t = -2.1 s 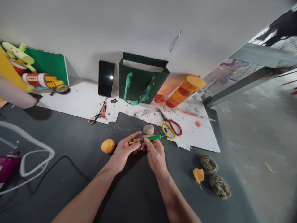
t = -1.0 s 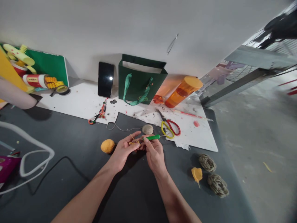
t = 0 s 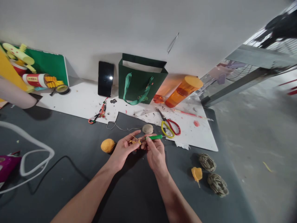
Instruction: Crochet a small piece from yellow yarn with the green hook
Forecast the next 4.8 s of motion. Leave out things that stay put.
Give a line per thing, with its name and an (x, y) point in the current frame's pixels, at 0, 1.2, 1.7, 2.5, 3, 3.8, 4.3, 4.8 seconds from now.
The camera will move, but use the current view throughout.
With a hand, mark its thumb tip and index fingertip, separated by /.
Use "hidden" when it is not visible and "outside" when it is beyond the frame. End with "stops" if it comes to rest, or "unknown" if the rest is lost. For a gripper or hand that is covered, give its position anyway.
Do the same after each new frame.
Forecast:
green crochet hook: (155, 138) (151, 147) (156, 141) (155, 140) (154, 140) (155, 144) (153, 140) (152, 139)
left hand: (141, 142)/(141, 131) (142, 142)/(131, 123) (142, 145)/(134, 124) (140, 140)/(134, 124) (140, 140)/(135, 125) (142, 143)/(137, 126) (142, 142)/(141, 130) (141, 141)/(140, 131)
right hand: (147, 137)/(145, 137) (140, 142)/(138, 141) (146, 139)/(145, 139) (145, 138)/(143, 138) (145, 138)/(143, 137) (143, 139)/(143, 138) (144, 137)/(143, 137) (142, 137)/(141, 137)

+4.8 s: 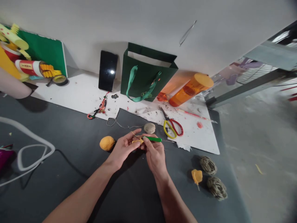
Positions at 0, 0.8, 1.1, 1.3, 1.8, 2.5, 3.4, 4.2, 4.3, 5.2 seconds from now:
left hand: (143, 141)/(142, 130) (143, 140)/(142, 130) (143, 141)/(142, 130) (143, 141)/(142, 130) (143, 141)/(142, 130) (143, 142)/(142, 129) (141, 140)/(140, 127) (143, 141)/(131, 120) (143, 142)/(133, 121) (142, 140)/(137, 125)

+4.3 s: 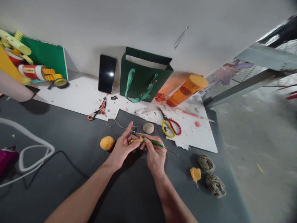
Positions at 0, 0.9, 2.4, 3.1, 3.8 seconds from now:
left hand: (142, 141)/(132, 121) (141, 139)/(136, 125) (142, 139)/(140, 129) stops

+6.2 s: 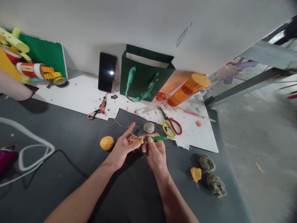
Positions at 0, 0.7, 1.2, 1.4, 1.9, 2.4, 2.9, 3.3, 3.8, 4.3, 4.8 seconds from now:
green crochet hook: (158, 138) (160, 136) (160, 138) (159, 142) (159, 141) (160, 137) (159, 140) (156, 142) (155, 144) (151, 149) (160, 142)
small yellow crochet work: (137, 141) (135, 139) (133, 138) (133, 138) (133, 137) (134, 137) (133, 137) (133, 137) (132, 136) (133, 138) (134, 137)
right hand: (149, 136)/(146, 138) (152, 135)/(150, 136) (151, 137)/(147, 138) (147, 139)/(141, 139) (148, 137)/(143, 138) (152, 135)/(149, 137) (149, 137)/(145, 138) (145, 138)/(140, 139) (144, 139)/(139, 138) (140, 141)/(137, 141) (148, 137)/(145, 138)

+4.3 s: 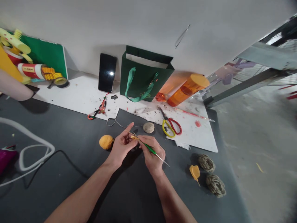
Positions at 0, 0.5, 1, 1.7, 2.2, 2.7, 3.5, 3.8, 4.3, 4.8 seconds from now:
green crochet hook: (150, 149) (159, 141) (159, 138) (158, 138) (156, 137) (156, 138) (157, 139) (156, 140) (150, 147) (157, 140)
left hand: (141, 140)/(133, 122) (140, 139)/(133, 123) (140, 138)/(134, 124) (140, 138)/(135, 125) (140, 138)/(137, 126) (141, 138)/(137, 126) (140, 138)/(136, 125) (140, 138)/(136, 125) (140, 139)/(137, 125) (140, 141)/(138, 127)
right hand: (140, 141)/(137, 141) (148, 137)/(145, 137) (150, 136)/(147, 137) (148, 136)/(145, 136) (146, 135)/(143, 134) (145, 136)/(142, 136) (145, 137)/(142, 137) (145, 138)/(142, 138) (140, 141)/(138, 140) (147, 137)/(144, 138)

